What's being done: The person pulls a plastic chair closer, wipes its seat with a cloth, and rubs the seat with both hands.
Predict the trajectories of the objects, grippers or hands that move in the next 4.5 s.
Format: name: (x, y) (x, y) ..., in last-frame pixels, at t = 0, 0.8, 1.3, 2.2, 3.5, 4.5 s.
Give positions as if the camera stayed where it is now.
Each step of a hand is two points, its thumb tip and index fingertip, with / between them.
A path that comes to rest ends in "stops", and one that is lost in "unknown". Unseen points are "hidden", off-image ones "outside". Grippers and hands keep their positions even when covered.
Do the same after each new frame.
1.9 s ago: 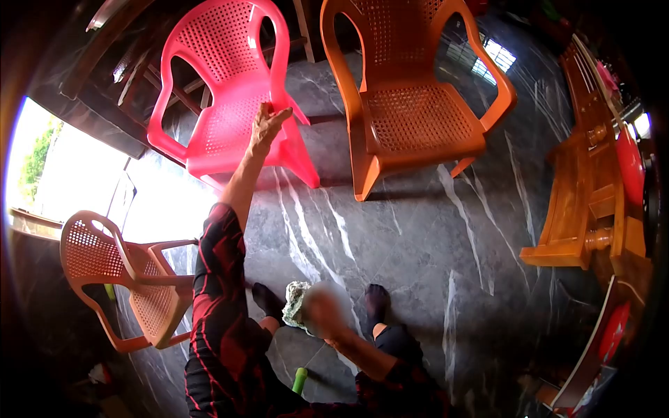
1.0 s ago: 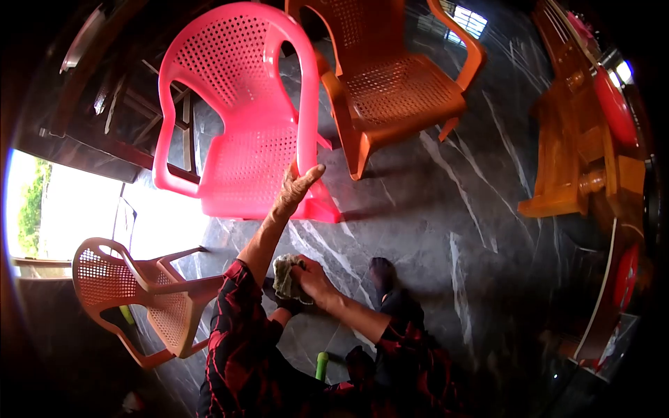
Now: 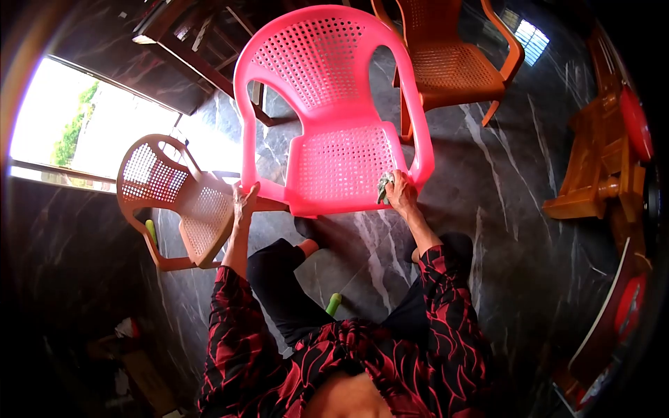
pink plastic armchair: (338, 117) (325, 125) (324, 120) (332, 158) (313, 223) (322, 211)
grey-green patterned cloth: (386, 187) (413, 194) (417, 194) (431, 232) (388, 298) (387, 285)
left hand: (256, 183)/(244, 179) (260, 188)/(239, 186) (263, 187)/(242, 189) (270, 232)/(253, 227) (251, 221)/(233, 204) (333, 261)/(324, 243)
right hand: (387, 183)/(392, 175) (417, 183)/(426, 169) (415, 180)/(425, 165) (432, 220)/(438, 213) (395, 292)/(395, 279) (387, 289)/(385, 279)

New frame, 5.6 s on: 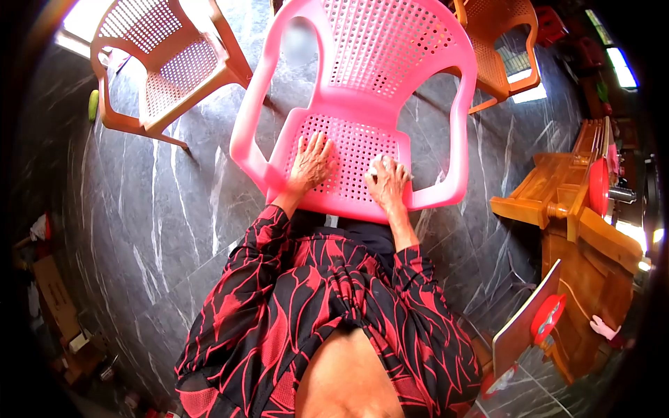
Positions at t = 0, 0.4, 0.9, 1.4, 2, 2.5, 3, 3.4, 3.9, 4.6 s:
grey-green patterned cloth: (382, 166) (384, 195) (382, 176) (381, 141) (379, 200) (374, 172) (375, 145) (374, 174) (378, 191) (378, 140)
right hand: (370, 174)/(375, 162) (376, 207)/(380, 188) (373, 188)/(382, 166) (373, 150)/(383, 130) (369, 212)/(379, 188) (366, 180)/(376, 161) (367, 152)/(376, 136) (366, 186)/(374, 168) (372, 204)/(376, 185) (373, 147)/(380, 130)

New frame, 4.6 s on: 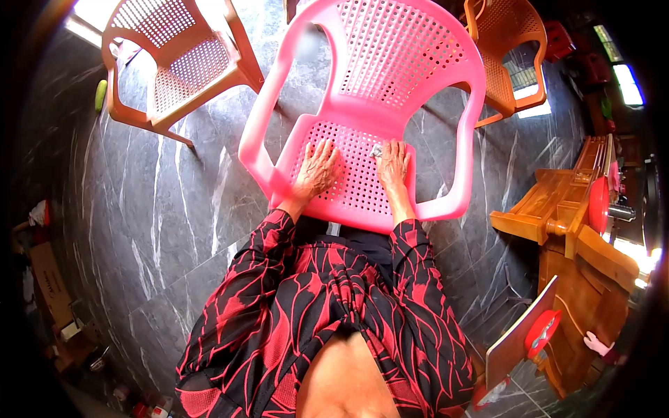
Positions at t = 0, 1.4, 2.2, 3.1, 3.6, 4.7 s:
grey-green patterned cloth: (384, 150) (380, 158) (379, 166) (374, 164) hidden (366, 208)
right hand: (378, 157)/(386, 140) (381, 165)/(381, 153) (372, 176)/(373, 161) (371, 170)/(367, 163) unknown

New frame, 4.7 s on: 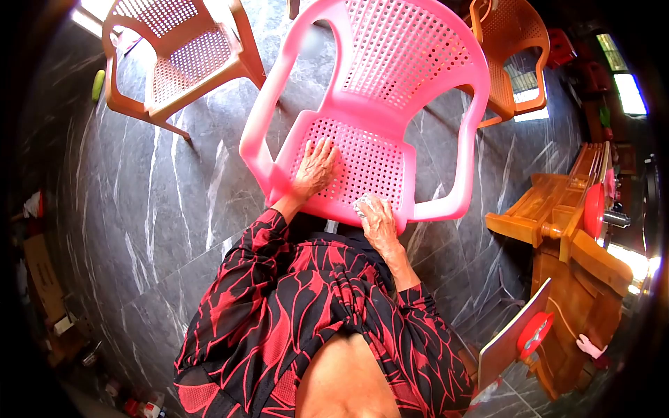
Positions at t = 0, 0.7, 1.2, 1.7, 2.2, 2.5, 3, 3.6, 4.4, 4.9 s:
grey-green patterned cloth: (366, 207) (370, 159) (376, 138) (371, 161) (364, 202) (369, 183) (373, 152) (368, 185) (379, 179) (378, 159)
right hand: (364, 216)/(360, 203) (366, 168)/(363, 157) (376, 142)/(373, 134) (368, 171)/(365, 158) (361, 213)/(357, 200) (363, 194)/(360, 183) (368, 156)/(368, 149) (365, 193)/(362, 183) (374, 184)/(373, 179) (374, 163)/(374, 158)

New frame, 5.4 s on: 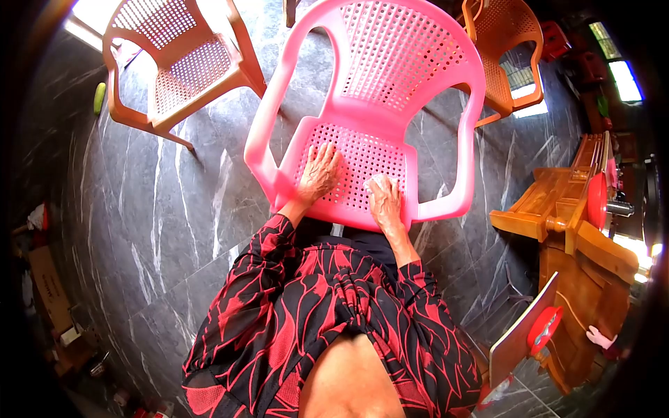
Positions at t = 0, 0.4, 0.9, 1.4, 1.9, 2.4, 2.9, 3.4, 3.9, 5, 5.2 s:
grey-green patterned cloth: (376, 185) (376, 209) (381, 183) (382, 163) (382, 197) (385, 202) (387, 173) (387, 169) (387, 204) (395, 166) (394, 166)
right hand: (374, 193)/(370, 183) (374, 219)/(369, 208) (378, 188)/(377, 182) (379, 167)/(378, 162) (378, 204)/(376, 195) (380, 209)/(380, 199) (382, 175)/(383, 171) (383, 175)/(382, 166) (382, 211)/(381, 202) (389, 167)/(391, 164) (387, 169)/(389, 166)

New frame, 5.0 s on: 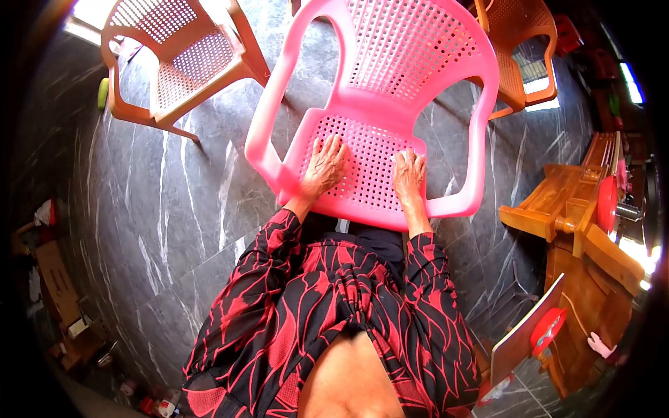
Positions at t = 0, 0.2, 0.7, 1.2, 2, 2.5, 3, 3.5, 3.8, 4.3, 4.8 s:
grey-green patterned cloth: (402, 160) (402, 160) (398, 189) (402, 198) (407, 162) (404, 187) (411, 200) (416, 174) (414, 165) (411, 187) (413, 194)
right hand: (397, 161)/(399, 158) (395, 163)/(397, 160) (393, 196)/(392, 188) (396, 203)/(397, 196) (402, 165)/(403, 159) (397, 192)/(399, 186) (401, 206)/(403, 200) (407, 178)/(407, 174) (407, 169)/(407, 163) (400, 194)/(402, 187) (404, 201)/(403, 192)

